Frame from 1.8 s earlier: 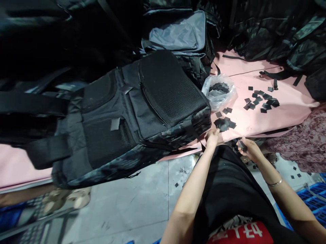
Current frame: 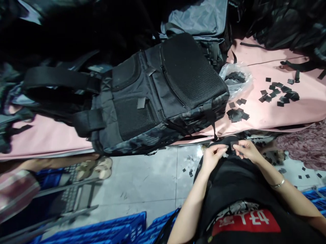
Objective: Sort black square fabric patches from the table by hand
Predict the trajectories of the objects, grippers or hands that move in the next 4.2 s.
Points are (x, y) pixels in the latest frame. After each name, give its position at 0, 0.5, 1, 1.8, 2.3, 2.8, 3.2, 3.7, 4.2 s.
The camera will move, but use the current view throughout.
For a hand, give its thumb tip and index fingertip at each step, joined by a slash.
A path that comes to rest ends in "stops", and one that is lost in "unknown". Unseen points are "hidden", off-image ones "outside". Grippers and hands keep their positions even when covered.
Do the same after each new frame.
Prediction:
black square fabric patch: (234, 144) (248, 144) (242, 144) (243, 139) (243, 138) (253, 139) (247, 142) (244, 137) (254, 140)
left hand: (225, 150)/(226, 148) (232, 120)/(232, 124) (246, 147)/(245, 143) (235, 148)/(229, 148) (239, 138)/(238, 141) (240, 126)/(239, 129) (239, 137)/(237, 141) (241, 142)/(238, 140) (237, 119)/(235, 122)
right hand: (233, 146)/(235, 152) (249, 140)/(245, 139) (243, 136)/(243, 146) (243, 138)/(244, 145) (243, 137)/(247, 146) (251, 135)/(250, 141) (249, 136)/(242, 141) (243, 136)/(245, 141) (253, 135)/(251, 137)

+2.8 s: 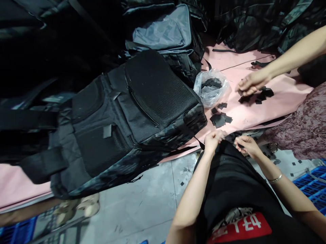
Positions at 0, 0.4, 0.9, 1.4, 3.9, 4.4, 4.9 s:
black square fabric patch: (237, 143) (232, 147) (229, 143) (239, 143) (221, 122) hidden hidden
black square fabric patch: hidden hidden hidden hidden hidden (236, 143) (240, 157)
left hand: (224, 132)/(224, 135) (223, 144)/(223, 148) (226, 149)/(224, 147) (220, 125)/(219, 128) (205, 158)/(207, 162) (212, 158)/(210, 159) (198, 194)/(198, 193)
right hand: (235, 139)/(236, 144) (232, 141)/(228, 147) (227, 142)/(231, 146) (237, 139)/(236, 140) (220, 121)/(223, 123) (235, 142)/(233, 137) (233, 150)/(235, 153)

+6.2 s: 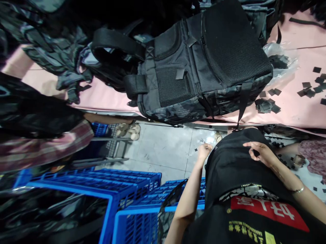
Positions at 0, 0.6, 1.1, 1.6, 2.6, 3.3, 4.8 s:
black square fabric patch: (256, 153) (257, 146) (254, 143) (255, 142) (257, 149) (256, 150) (257, 154)
right hand: (250, 143)/(244, 145) (255, 145)/(252, 141) (252, 143)/(248, 140) (251, 143)/(249, 147) (254, 151)/(266, 164) (259, 155)/(251, 150) (258, 153)/(254, 153)

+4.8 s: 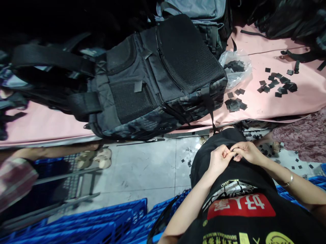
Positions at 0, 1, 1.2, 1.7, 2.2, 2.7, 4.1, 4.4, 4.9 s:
black square fabric patch: (232, 152) (230, 148) (230, 148) (231, 149) (230, 148) (231, 149) (228, 143) (225, 144) (229, 145)
left hand: (234, 153)/(228, 157) (229, 148)/(229, 147) (230, 148)/(230, 148) (230, 149)/(230, 148) (230, 148)/(229, 148) (231, 150)/(230, 150) (223, 149)/(223, 152) (226, 149)/(225, 151) (230, 148)/(228, 155)
right hand: (233, 150)/(230, 152) (229, 143)/(231, 151) (229, 144)/(231, 152) (229, 145)/(232, 152) (229, 145)/(231, 152) (230, 147)/(231, 153) (229, 142)/(227, 142) (227, 145)/(224, 143) (230, 143)/(227, 143)

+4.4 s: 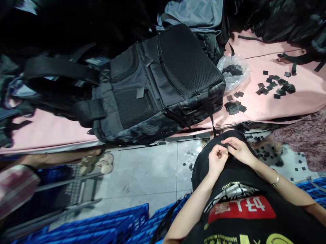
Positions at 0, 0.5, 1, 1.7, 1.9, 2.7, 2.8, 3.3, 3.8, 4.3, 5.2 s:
black square fabric patch: (226, 146) (229, 147) (229, 142) (236, 138) (236, 139) (231, 142) (231, 143) (236, 107) hidden hidden hidden
translucent square patch backing: hidden hidden hidden (222, 141) (225, 144) (229, 145) (229, 146) (223, 141) (220, 142) (218, 140) hidden
left hand: (227, 151)/(226, 154) (231, 150)/(229, 157) (225, 145)/(225, 150) (221, 144)/(222, 148) (223, 145)/(222, 150) (234, 147)/(232, 145) (232, 147)/(230, 146) (223, 142)/(222, 143) (222, 142)/(223, 144) (216, 140)/(216, 143) (177, 165)/(177, 171)
right hand: (228, 147)/(224, 145) (231, 145)/(228, 146) (231, 136)/(233, 138) (236, 138)/(234, 137) (236, 137)/(235, 138) (234, 134)/(230, 138) (233, 133)/(229, 137) (235, 107)/(239, 101) (225, 141)/(222, 137) (228, 144)/(227, 144) (239, 104)/(237, 105)

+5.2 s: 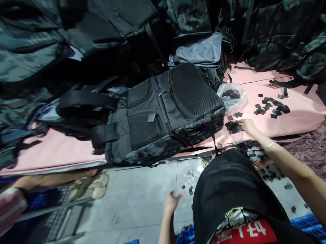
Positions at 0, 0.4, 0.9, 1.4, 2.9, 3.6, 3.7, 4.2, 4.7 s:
gray square fabric patch: (151, 117) (151, 117) (151, 120) (174, 143) (225, 162) (226, 164) (227, 165) (230, 163) hidden
left hand: (179, 188)/(179, 195) (168, 200)/(169, 197) (143, 128)/(140, 127) (165, 136)/(166, 140) (225, 166)/(224, 163) (226, 167)/(220, 176) (225, 166)/(218, 175) (221, 166)/(219, 174) (190, 188)/(191, 183)
right hand: (239, 123)/(237, 124) (236, 117)/(234, 116) (227, 139)/(224, 136) (223, 149)/(215, 145) (226, 163)/(230, 167) (225, 171)/(232, 170) (225, 173)/(228, 168) (229, 161)/(230, 165) unknown

